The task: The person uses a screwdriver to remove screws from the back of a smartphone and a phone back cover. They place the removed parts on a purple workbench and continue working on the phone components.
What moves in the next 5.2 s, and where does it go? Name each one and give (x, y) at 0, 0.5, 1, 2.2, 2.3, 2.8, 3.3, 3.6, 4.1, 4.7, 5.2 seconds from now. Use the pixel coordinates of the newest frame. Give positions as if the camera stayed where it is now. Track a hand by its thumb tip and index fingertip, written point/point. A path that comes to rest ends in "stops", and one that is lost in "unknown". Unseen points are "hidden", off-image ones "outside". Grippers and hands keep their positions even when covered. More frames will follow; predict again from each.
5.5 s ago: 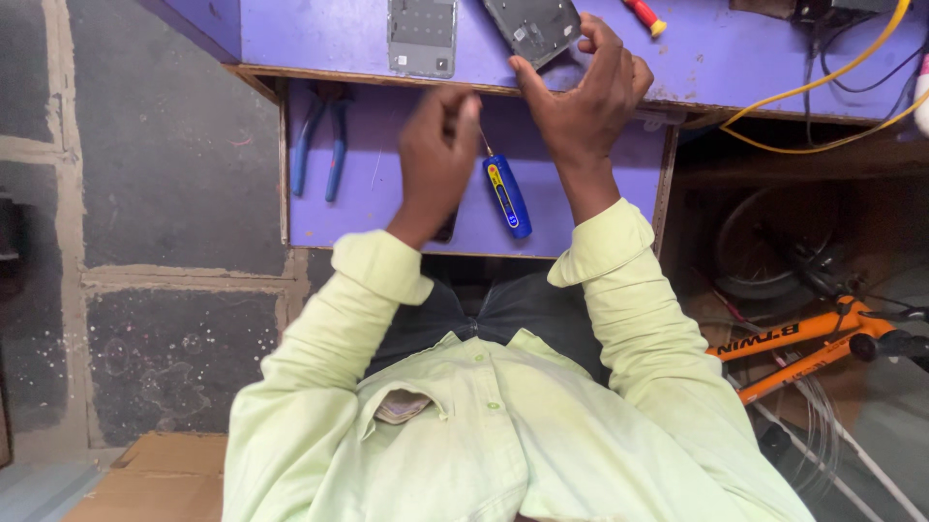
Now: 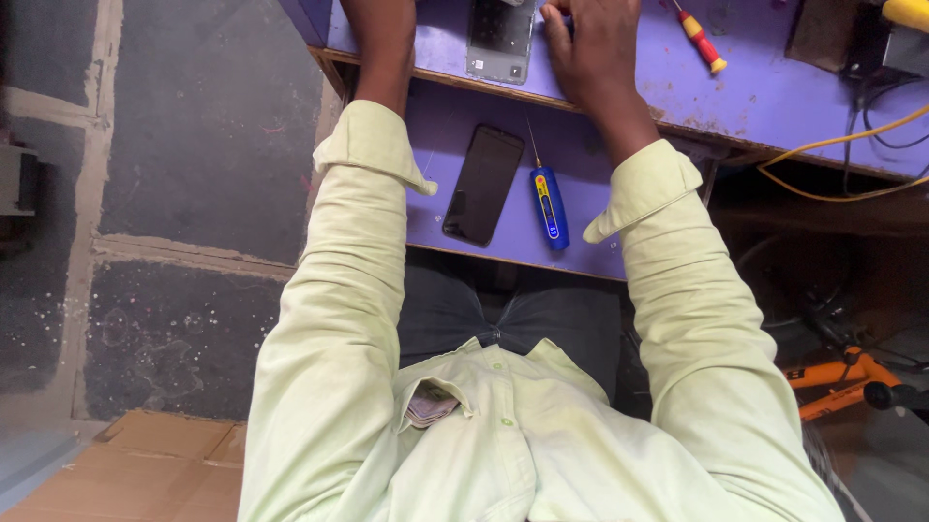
blue electric screwdriver: (549, 204) (549, 204) (549, 204) (549, 204) (549, 204) (549, 204) (546, 190) (565, 204) (579, 266) (525, 315) (531, 303)
black phone panel with orange flex cable: hidden hidden hidden outside outside (464, 21) (456, 99) (475, 235) (474, 235) (444, 222) (496, 215)
right hand: (545, 12)/(549, 6) (548, 18)/(553, 5) (542, 17)/(554, 15) (516, 11)/(530, 9) (527, 5)/(531, 5) (649, 67)/(630, 77) (523, 202)/(562, 169) (547, 211)/(576, 191) (580, 259)/(568, 237) (524, 316)/(507, 296) (540, 284)/(508, 275)

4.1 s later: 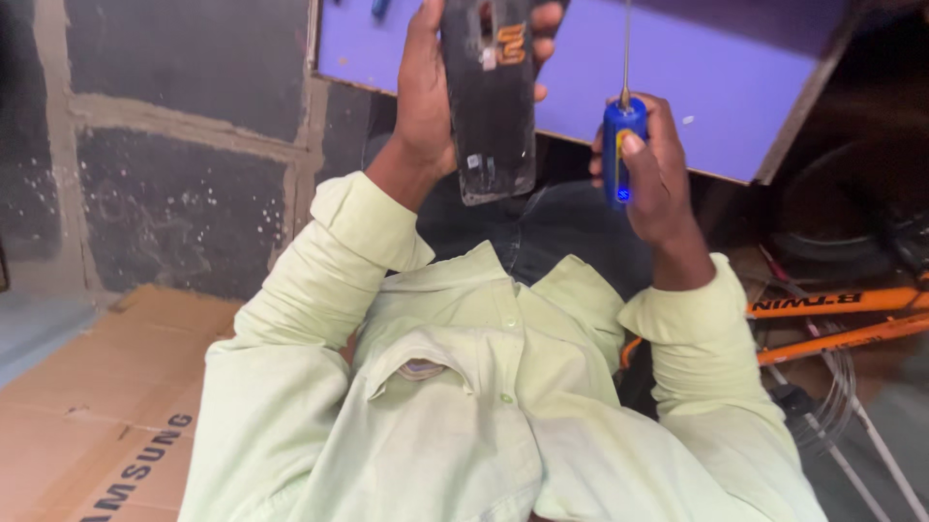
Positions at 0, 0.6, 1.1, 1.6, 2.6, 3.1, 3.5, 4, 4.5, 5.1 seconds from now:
blue electric screwdriver: (624, 145) (545, 203) (554, 190) (524, 239) (526, 217) (527, 215) (527, 212) (529, 208) (527, 209) (532, 200)
black phone panel with orange flex cable: (489, 90) (448, 67) (521, 57) (456, 38) stops
left hand: outside/(523, 11) outside (455, 20)/(563, 13) (367, 2)/outside (382, 11)/(469, 11) (379, 11)/(461, 5) stops
right hand: (628, 135)/(616, 106) (542, 204)/(525, 178) (569, 164)/(530, 152) (523, 228)/(505, 210) (518, 217)/(516, 203) (515, 219)/(519, 196) (514, 217)/(524, 188) (517, 215)/(528, 185) (511, 215)/(525, 181) (513, 208)/(531, 174)

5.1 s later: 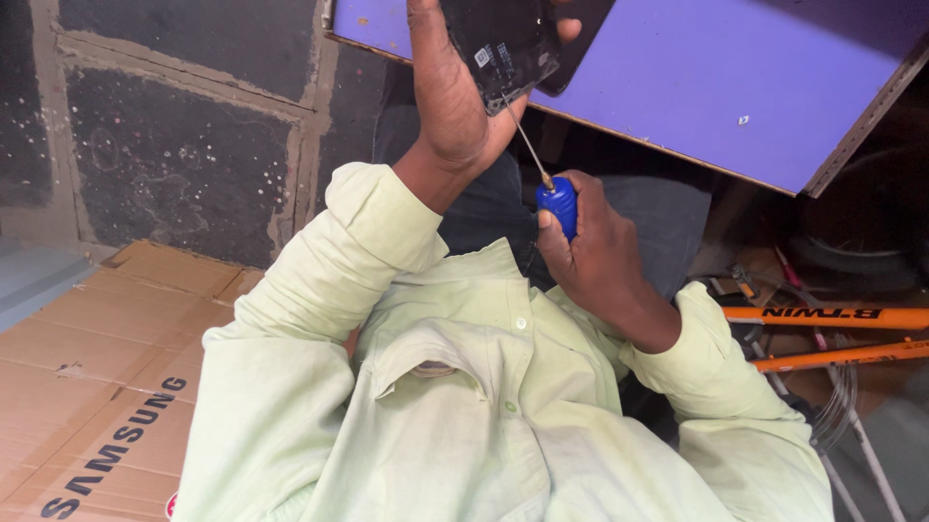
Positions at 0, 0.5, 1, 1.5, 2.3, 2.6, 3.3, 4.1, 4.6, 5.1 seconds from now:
black phone panel with orange flex cable: (496, 29) (490, 23) (483, 22) (491, 25) (502, 25) (496, 24) outside outside outside outside
right hand: (538, 215)/(559, 179) (541, 214)/(559, 180) (550, 204)/(571, 171) (554, 205)/(575, 170) (538, 219)/(559, 180) (532, 223)/(551, 183) (535, 219)/(559, 176) (538, 217)/(557, 178) (548, 208)/(569, 168) (537, 224)/(552, 188)

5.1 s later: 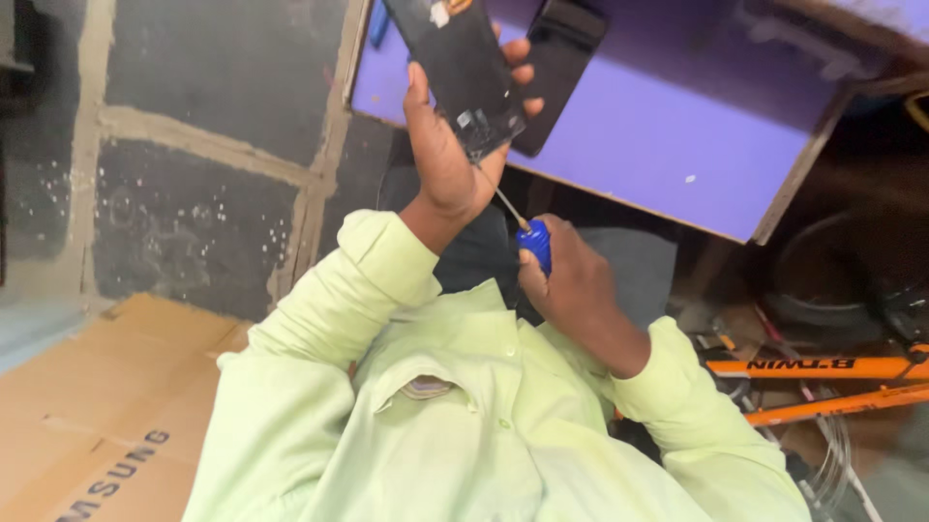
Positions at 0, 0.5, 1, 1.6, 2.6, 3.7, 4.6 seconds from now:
blue electric screwdriver: (536, 245) (536, 246) (541, 248) (540, 243) (548, 246) (552, 235) (571, 220)
black phone panel with orange flex cable: (457, 58) (470, 75) (478, 84) (471, 83) (462, 83) (465, 79) (469, 76)
left hand: (409, 74)/(486, 46) (413, 69)/(498, 49) (418, 77)/(508, 57) (418, 84)/(502, 59) stops
right hand: (525, 257)/(537, 226) (525, 253)/(540, 220) (532, 257)/(545, 222) (529, 252)/(547, 219) (534, 254)/(551, 218) (538, 243)/(557, 211) (557, 225)/(581, 193)

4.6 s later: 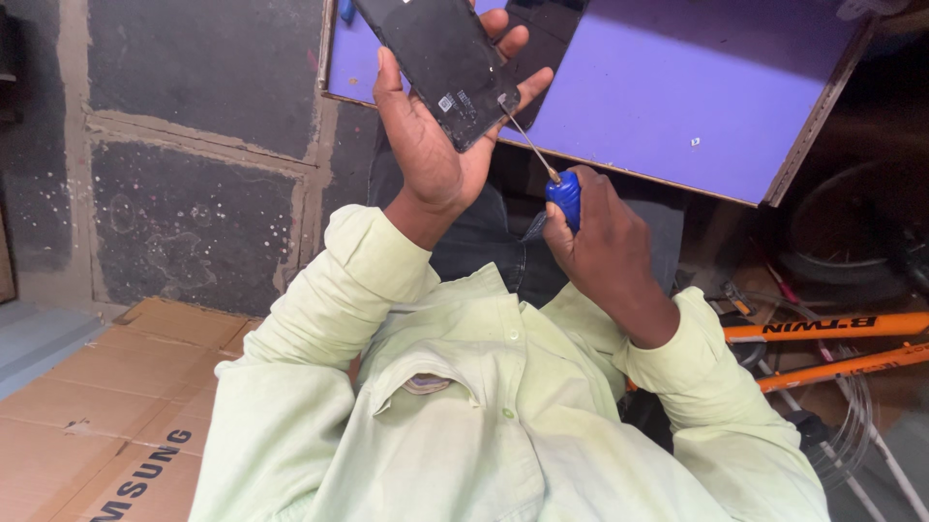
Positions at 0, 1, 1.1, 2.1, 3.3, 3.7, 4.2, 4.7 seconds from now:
blue electric screwdriver: (565, 200) (573, 195) (571, 197) (553, 204) (617, 181) (603, 247) (698, 289) (707, 234)
black phone panel with orange flex cable: (437, 52) (441, 49) (442, 49) (429, 24) (669, 70) stops
left hand: (378, 59)/(466, 26) (384, 59)/(470, 18) (387, 58)/(473, 18) (380, 51)/(477, 3) (544, 132)/(572, 75) (477, 220)/(478, 196) (345, 164)/(319, 168) (274, 151)/(248, 167)
right hand: (550, 207)/(573, 171) (558, 203)/(586, 162) (557, 204)/(587, 161) (539, 221)/(561, 180) (599, 193)/(611, 162) (591, 269)/(587, 242) (685, 316)/(656, 288) (712, 217)/(673, 195)

